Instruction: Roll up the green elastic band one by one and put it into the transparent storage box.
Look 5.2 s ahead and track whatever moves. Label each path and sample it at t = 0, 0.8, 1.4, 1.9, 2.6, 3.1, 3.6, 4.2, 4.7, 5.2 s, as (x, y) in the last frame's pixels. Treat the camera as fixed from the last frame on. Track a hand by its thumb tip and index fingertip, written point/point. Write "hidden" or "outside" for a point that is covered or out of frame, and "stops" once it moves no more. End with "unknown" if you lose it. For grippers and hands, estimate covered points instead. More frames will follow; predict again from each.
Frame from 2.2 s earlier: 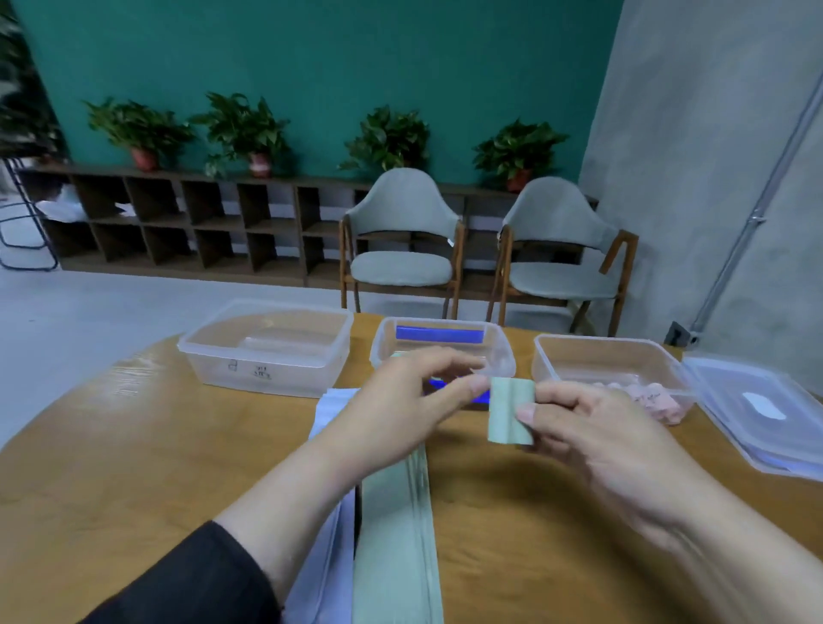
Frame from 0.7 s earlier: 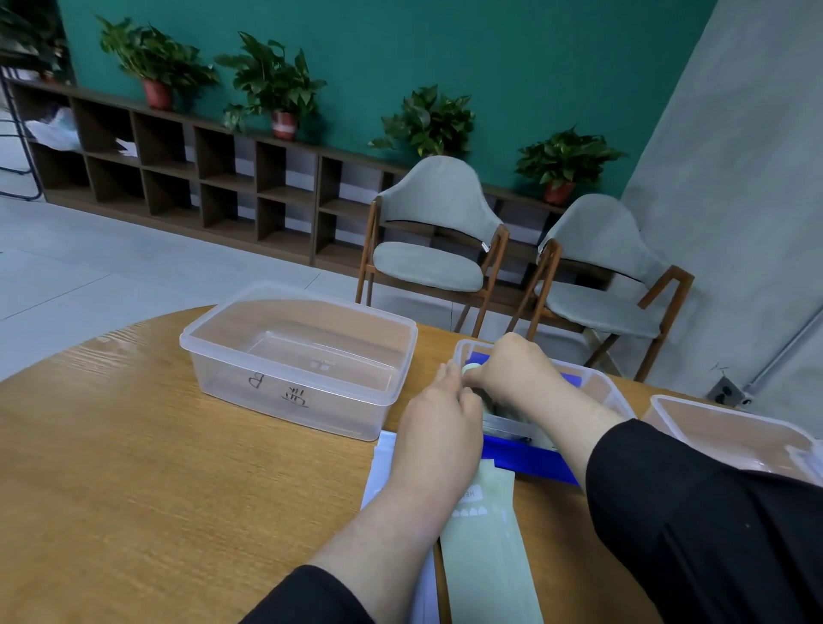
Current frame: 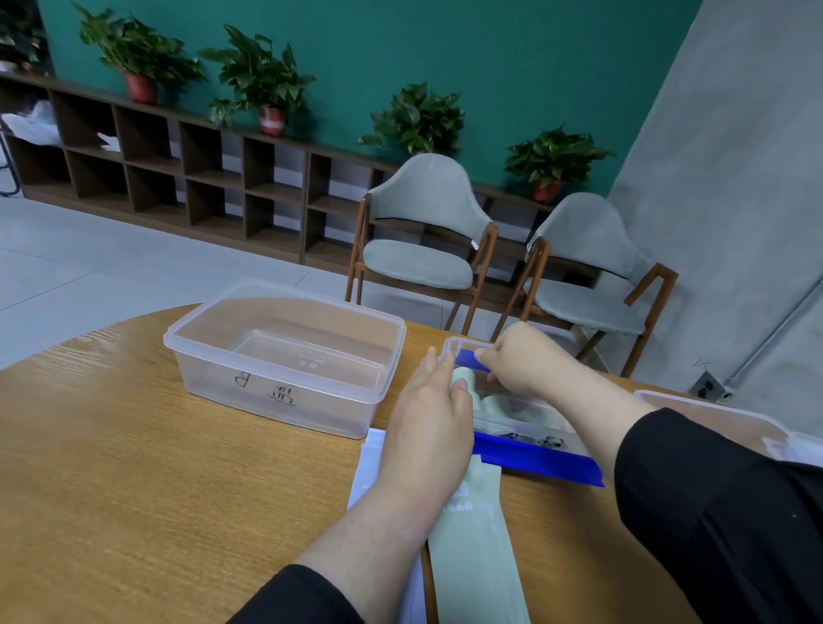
green elastic band: (521, 412) (534, 429) (576, 377) (736, 566) outside outside outside outside outside outside
left hand: (453, 375)/(449, 336) (460, 389)/(472, 360) (529, 394)/(537, 381) (702, 529)/(687, 470) outside/(661, 595) outside outside outside outside outside
right hand: (481, 352)/(495, 370) (504, 408)/(518, 414) (589, 360)/(579, 347) outside outside outside outside outside outside outside

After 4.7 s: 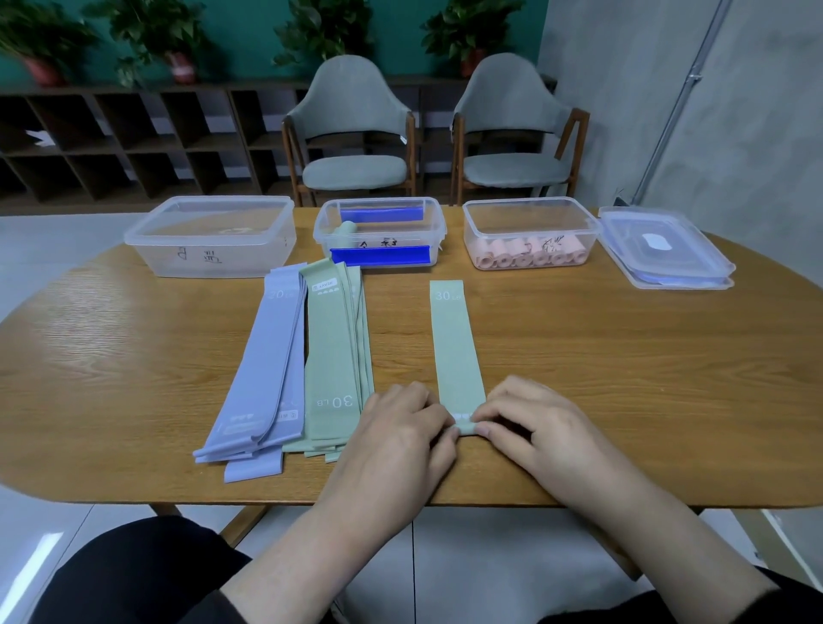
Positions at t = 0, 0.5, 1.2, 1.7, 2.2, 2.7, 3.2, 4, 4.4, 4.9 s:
green elastic band: (455, 360) (457, 356) (455, 354) (461, 357) (465, 363) (462, 367) (464, 371) (462, 378) stops
left hand: (456, 426)/(448, 429) (456, 429)/(441, 426) (457, 403)/(452, 387) (452, 386)/(457, 387) (457, 398)/(455, 388) (458, 402)/(455, 387) (457, 403)/(455, 380) (460, 408)/(456, 383) (456, 407)/(453, 381) (455, 400)/(454, 377)
right hand: (479, 428)/(474, 429) (476, 425)/(472, 420) (470, 411)/(465, 399) (468, 410)/(462, 395) (467, 411)/(463, 395) (467, 408)/(463, 392) (471, 404)/(463, 391) (469, 405)/(463, 391) (470, 404)/(463, 386) (469, 411)/(467, 384)

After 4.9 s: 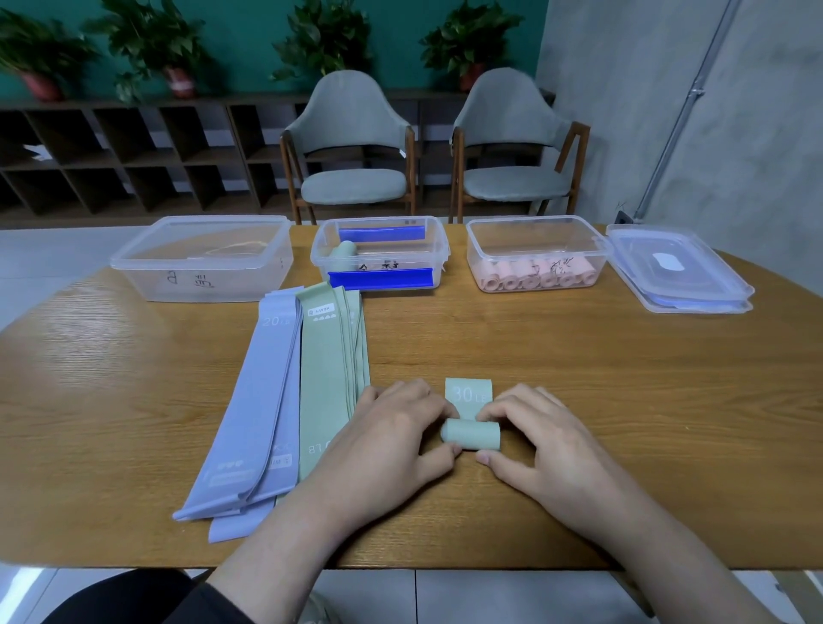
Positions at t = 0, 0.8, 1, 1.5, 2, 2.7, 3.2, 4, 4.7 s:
green elastic band: (471, 425) (468, 423) (469, 417) (467, 397) (494, 382) (482, 367) (405, 232) (370, 268) hidden
left hand: (464, 443)/(461, 416) (461, 428)/(460, 412) (457, 417)/(456, 404) (469, 415)/(464, 380) (486, 391)/(495, 358) (477, 351)/(482, 325) (375, 221)/(377, 235) (324, 275)/(324, 273) (326, 261)/(330, 263)
right hand: (479, 456)/(476, 425) (481, 434)/(471, 416) (477, 418)/(468, 406) (466, 414)/(456, 376) (491, 398)/(494, 372) (492, 368)/(485, 355) (407, 224)/(398, 222) (367, 264)/(383, 257) (361, 261)/(382, 258)

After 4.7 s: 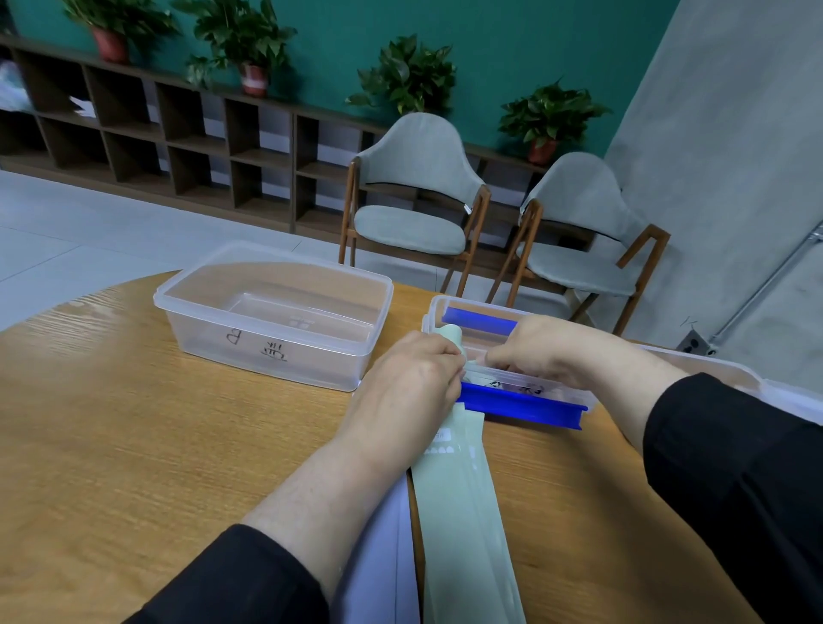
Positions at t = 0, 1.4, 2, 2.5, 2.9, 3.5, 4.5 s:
green elastic band: hidden (487, 375) (497, 348) (508, 321) (470, 357) (454, 369) (489, 377)
left hand: (455, 367)/(457, 369) (458, 402)/(466, 368) (460, 398)/(469, 367) (461, 368)/(460, 327) (464, 358)/(461, 351) (468, 356)/(448, 357) (441, 371)/(445, 360)
right hand: (478, 362)/(501, 361) (489, 358)/(511, 369) (505, 366)/(527, 366) (522, 303)/(506, 302) (492, 338)/(467, 337) (478, 381)/(444, 369) (492, 390)/(482, 380)

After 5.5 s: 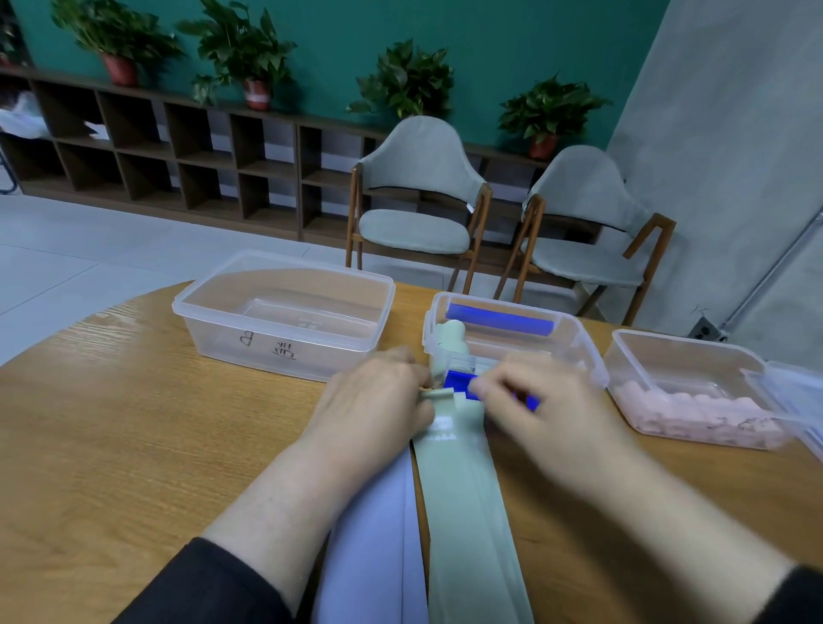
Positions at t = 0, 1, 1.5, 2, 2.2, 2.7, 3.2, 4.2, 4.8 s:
green elastic band: (465, 515) outside outside outside outside outside outside outside outside
left hand: (427, 393)/(430, 384) outside outside outside outside outside outside outside outside
right hand: (477, 382)/(482, 407) outside outside outside outside outside outside outside outside

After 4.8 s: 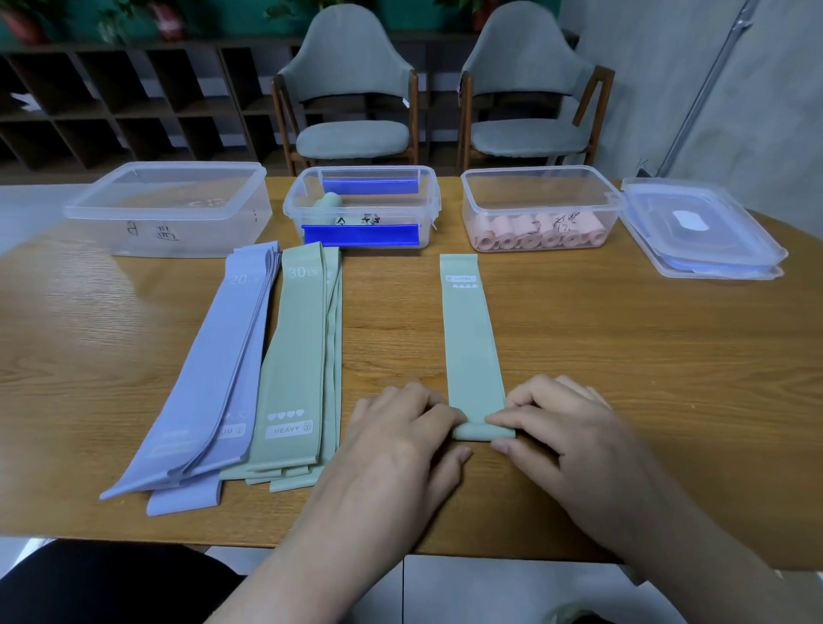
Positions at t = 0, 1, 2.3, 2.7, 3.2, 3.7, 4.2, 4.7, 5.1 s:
green elastic band: (472, 354) (473, 362) (479, 372) (479, 377) (478, 383) (478, 389) (478, 395) (478, 398) (478, 404)
right hand: (496, 443)/(487, 431) (501, 428)/(485, 424) (498, 438)/(484, 424) (491, 445)/(485, 423) (496, 442)/(484, 424) (497, 438)/(485, 423) (496, 439)/(481, 419) (494, 440)/(484, 412) (493, 442)/(483, 411)

